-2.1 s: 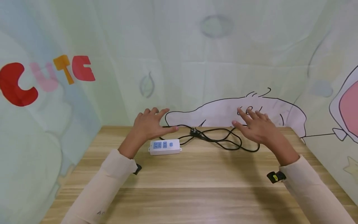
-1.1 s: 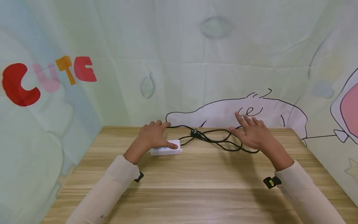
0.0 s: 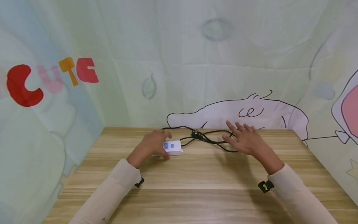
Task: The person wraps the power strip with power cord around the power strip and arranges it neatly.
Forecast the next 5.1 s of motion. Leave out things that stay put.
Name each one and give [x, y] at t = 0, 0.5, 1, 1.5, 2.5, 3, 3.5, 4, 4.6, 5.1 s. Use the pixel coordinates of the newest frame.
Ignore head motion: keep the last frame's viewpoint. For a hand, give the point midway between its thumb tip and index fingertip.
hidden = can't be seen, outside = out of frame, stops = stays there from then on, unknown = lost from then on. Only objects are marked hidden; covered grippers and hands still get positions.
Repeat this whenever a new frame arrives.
white power strip with black cord: [167, 148] [167, 148] [167, 148] [166, 148] [169, 148] [173, 142] [180, 138] [183, 136] [188, 131] [192, 128]
left hand: [164, 147] [162, 149] [161, 150] [161, 150] [164, 151] [170, 144] [175, 139] [178, 136] [182, 132] [186, 129]
right hand: [218, 128] [215, 130] [213, 131] [211, 132] [205, 137] [201, 135] [202, 130] [204, 124] [202, 124] [199, 124]

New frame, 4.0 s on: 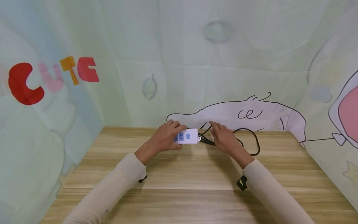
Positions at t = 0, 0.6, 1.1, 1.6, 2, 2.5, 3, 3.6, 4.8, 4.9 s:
white power strip with black cord: [183, 137] [188, 131] [192, 129] [192, 129] [191, 128] [188, 127] [187, 130] [188, 133] [191, 135] [192, 135]
left hand: [178, 137] [182, 132] [186, 129] [186, 130] [185, 127] [181, 127] [181, 130] [182, 133] [185, 135] [185, 135]
right hand: [204, 125] [201, 125] [198, 125] [194, 131] [189, 132] [190, 141] [192, 141] [193, 141] [194, 127] [194, 126]

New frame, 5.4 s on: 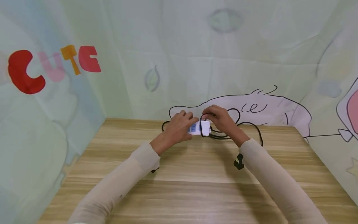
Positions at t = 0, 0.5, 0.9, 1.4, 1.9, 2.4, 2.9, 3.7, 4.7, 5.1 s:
white power strip with black cord: [195, 128] [198, 126] [198, 126] [195, 121] [195, 121] [193, 118] [193, 119] [193, 120] [192, 125] [195, 129]
left hand: [188, 127] [190, 125] [192, 125] [190, 122] [189, 122] [187, 119] [186, 120] [186, 121] [184, 124] [187, 128]
right hand: [196, 117] [198, 114] [198, 118] [203, 128] [202, 129] [198, 129] [199, 131] [196, 136] [194, 129] [195, 121]

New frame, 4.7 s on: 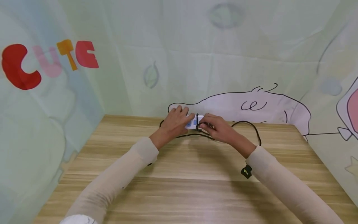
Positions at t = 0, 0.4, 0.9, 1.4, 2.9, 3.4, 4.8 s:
white power strip with black cord: [191, 123] [194, 127] [196, 128] [199, 128] [201, 116] [198, 112] [188, 111]
left hand: [183, 122] [186, 125] [188, 126] [191, 126] [192, 116] [190, 113] [179, 113]
right hand: [193, 126] [194, 118] [195, 115] [196, 113] [197, 121] [191, 121] [189, 131]

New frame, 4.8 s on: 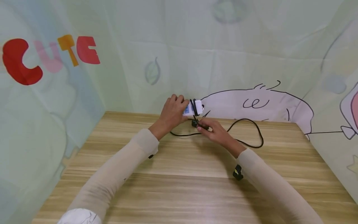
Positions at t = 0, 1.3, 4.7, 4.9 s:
white power strip with black cord: [189, 108] [190, 117] [201, 109] [198, 107]
left hand: [180, 110] [183, 118] [193, 109] [189, 108]
right hand: [191, 128] [189, 119] unknown

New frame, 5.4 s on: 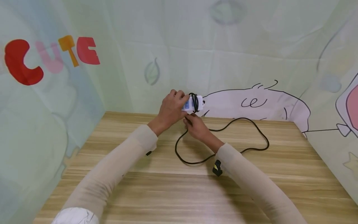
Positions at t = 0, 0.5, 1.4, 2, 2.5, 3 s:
white power strip with black cord: [189, 103] [186, 105] [178, 105] [178, 105] [177, 106] [175, 106]
left hand: [182, 104] [178, 106] [169, 106] [169, 104] [169, 105] [166, 106]
right hand: [176, 118] [176, 119] [174, 125] [173, 128] [175, 134] [175, 137]

